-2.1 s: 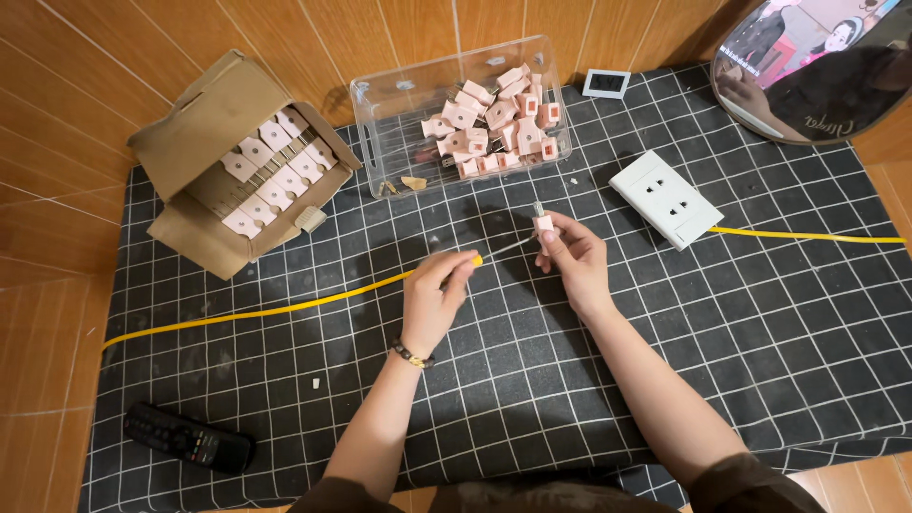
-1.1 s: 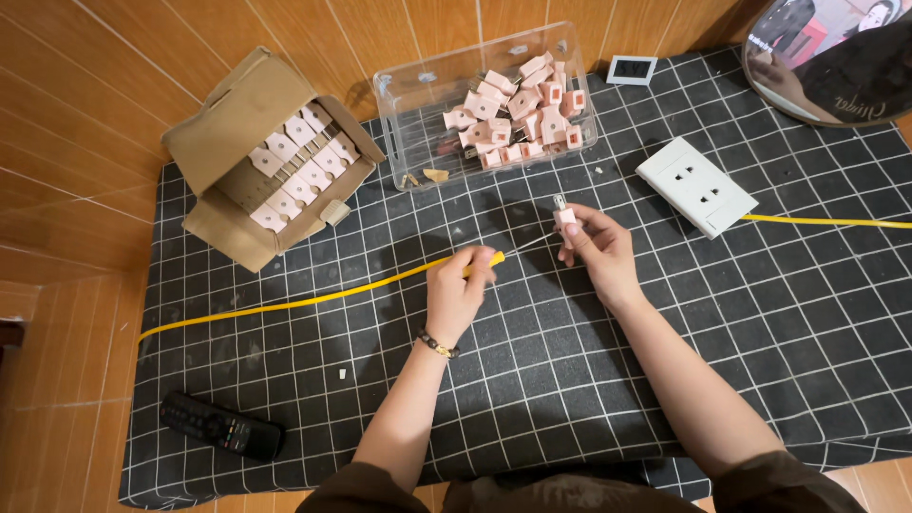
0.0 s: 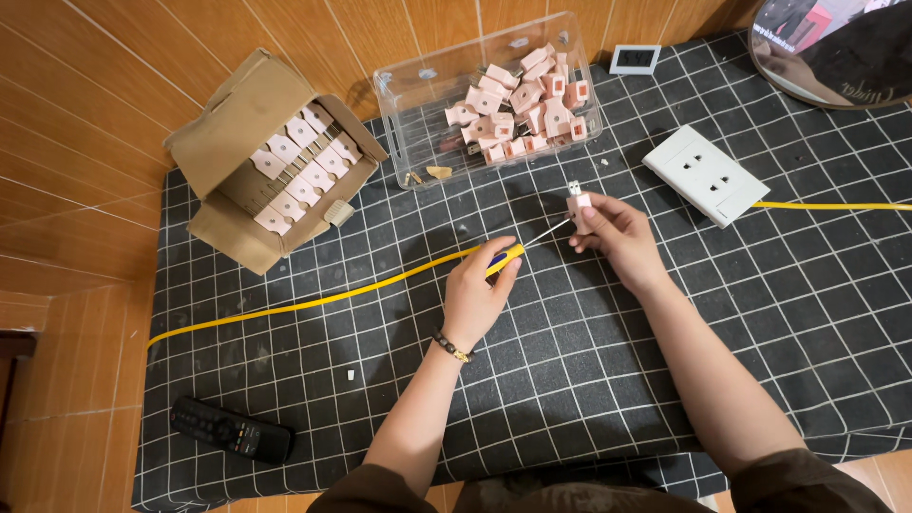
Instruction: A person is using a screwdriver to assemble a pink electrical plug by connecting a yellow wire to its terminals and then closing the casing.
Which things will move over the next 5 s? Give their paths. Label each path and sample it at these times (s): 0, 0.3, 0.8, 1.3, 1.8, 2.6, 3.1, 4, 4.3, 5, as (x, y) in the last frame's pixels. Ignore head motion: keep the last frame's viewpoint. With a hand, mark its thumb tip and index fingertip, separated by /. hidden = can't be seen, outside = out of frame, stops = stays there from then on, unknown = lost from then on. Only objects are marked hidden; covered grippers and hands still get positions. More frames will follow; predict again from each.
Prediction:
pink plug casing half: (577, 212) (578, 210) (567, 212) (554, 215) (554, 215) (563, 228) (566, 226) (636, 184) (617, 195) (618, 196)
pink plug casing half: (586, 209) (585, 208) (582, 212) (598, 212) (594, 230) stops
right hand: (583, 206)/(575, 190) (588, 203)/(578, 189) (578, 213)/(582, 190) (613, 197)/(596, 194) (614, 197)/(612, 187) (548, 249)/(553, 218) (551, 246)/(561, 209) (610, 195)/(640, 163) (612, 216)/(605, 182) (564, 237)/(566, 229)

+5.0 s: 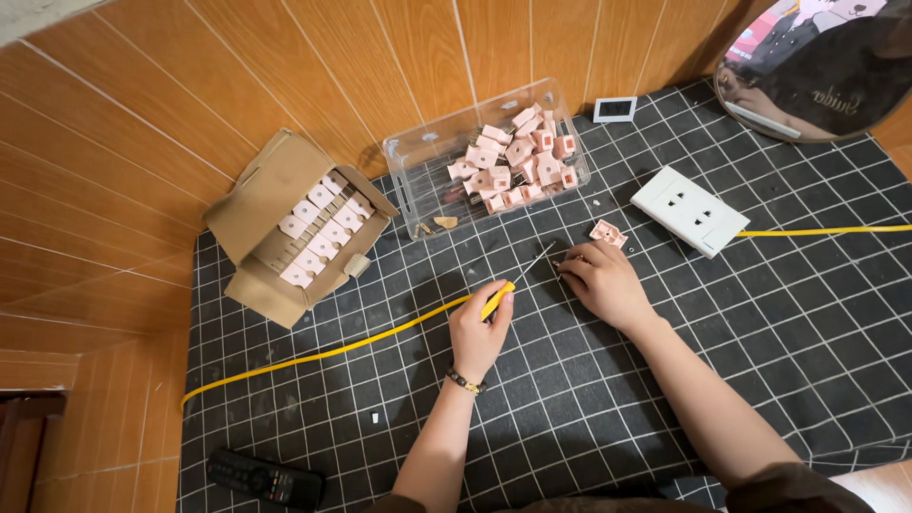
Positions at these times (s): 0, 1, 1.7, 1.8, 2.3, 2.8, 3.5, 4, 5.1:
metal plug prong: hidden hidden (586, 250) (591, 247) (599, 258) (590, 253) (580, 260) (570, 272) (574, 270)
right hand: (560, 272)/(561, 266) (565, 264)/(563, 259) (587, 248)/(579, 238) (587, 246)/(580, 236) (597, 238)/(585, 228) (595, 241)/(586, 234) (585, 252)/(579, 243) (567, 263)/(568, 256) (570, 257)/(569, 249)

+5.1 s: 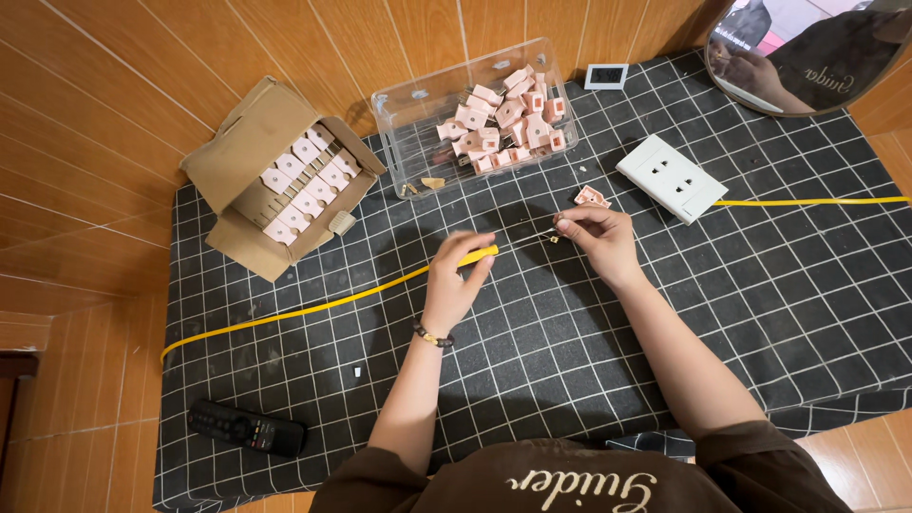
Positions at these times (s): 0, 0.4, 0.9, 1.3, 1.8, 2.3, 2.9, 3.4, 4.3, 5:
metal plug prong: (556, 228) (555, 227) (542, 236) (532, 245) stops
metal plug prong: (550, 238) (550, 238) (548, 236) (547, 234) (546, 232) (571, 209) (571, 210) (566, 214) (556, 225) (557, 223)
left hand: (493, 249)/(493, 232) (495, 249)/(493, 231) (459, 232)/(475, 241) (457, 234)/(475, 240) (457, 237)/(474, 243) (466, 242)/(478, 243) (491, 250)/(488, 242) (496, 253)/(491, 241) (494, 252)/(499, 246) (500, 250)/(500, 238)
right hand: (553, 216)/(552, 209) (552, 216)/(551, 209) (540, 232)/(538, 223) (530, 244)/(533, 235) (542, 232)/(545, 227) (574, 201)/(573, 202) (575, 201)/(569, 197) (569, 207)/(560, 201) (556, 218)/(553, 210) (553, 213)/(552, 206)

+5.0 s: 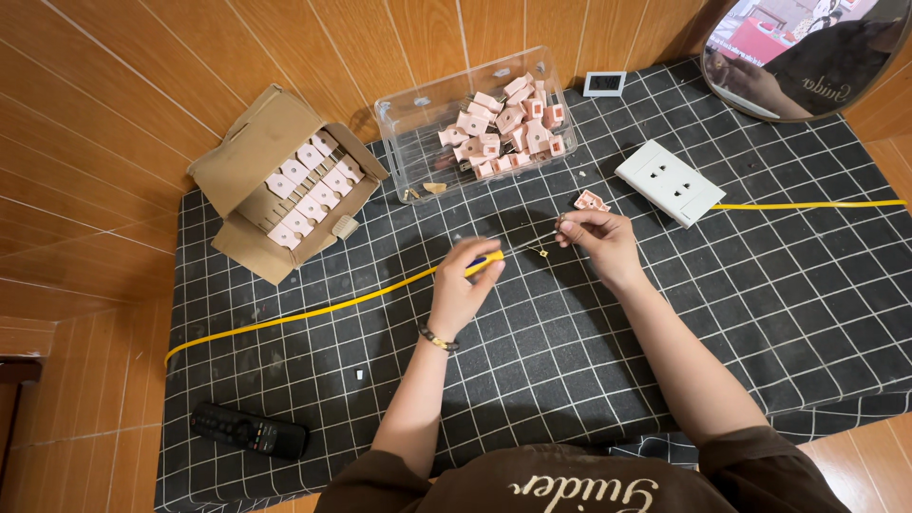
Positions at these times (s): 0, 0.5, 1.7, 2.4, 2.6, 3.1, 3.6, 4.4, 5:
yellow-handled screwdriver: (502, 254) (502, 253) (457, 240) (433, 249) stops
metal plug prong: (559, 227) (559, 227) (552, 226) (550, 227) (548, 230) (549, 230) (545, 243) stops
yellow wire: (322, 311) (322, 311) (322, 311) (322, 311) (322, 311) (323, 307) (352, 313) stops
left hand: (502, 253)/(502, 242) (497, 254)/(501, 237) (456, 237)/(457, 228) (431, 251)/(430, 240) (444, 276)/(444, 260) (469, 255)/(473, 246) (506, 273)/(519, 255) (509, 279)/(524, 265) (483, 260)/(489, 250)
right hand: (555, 217)/(553, 210) (557, 218)/(556, 210) (549, 217)/(547, 210) (547, 217)/(546, 211) (545, 220)/(543, 213) (552, 219)/(548, 212) (551, 228)/(545, 222) (543, 241)/(539, 234) (544, 234)/(539, 231)

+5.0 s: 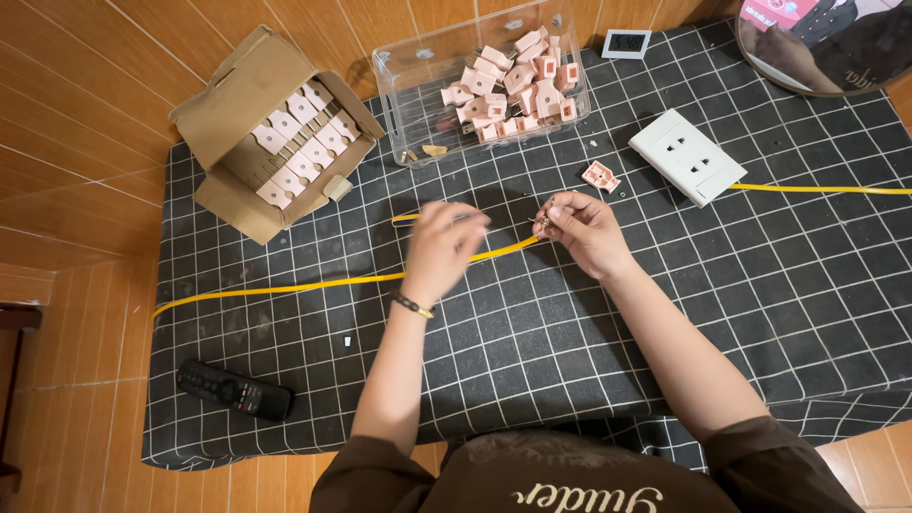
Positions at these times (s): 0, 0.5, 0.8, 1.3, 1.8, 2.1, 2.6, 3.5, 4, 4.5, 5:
yellow-handled screwdriver: (420, 218) (451, 213) (480, 229) (478, 230) (480, 232) (482, 229) (479, 226) (483, 220) (471, 227) (503, 253) (509, 240)
metal plug prong: (546, 221) (549, 216) (549, 215) (549, 216) (546, 217) (545, 217) (544, 217) (545, 216) (544, 220) (544, 220) (546, 200)
left hand: (483, 232)/(489, 222) (439, 212)/(447, 203) (474, 237)/(472, 223) (469, 233)/(473, 227) (473, 230)/(476, 229) (478, 229)/(482, 227) (479, 229)/(486, 212) (480, 235)/(496, 228) (479, 238)/(484, 218) (510, 256)/(513, 248) (503, 246)/(506, 240)

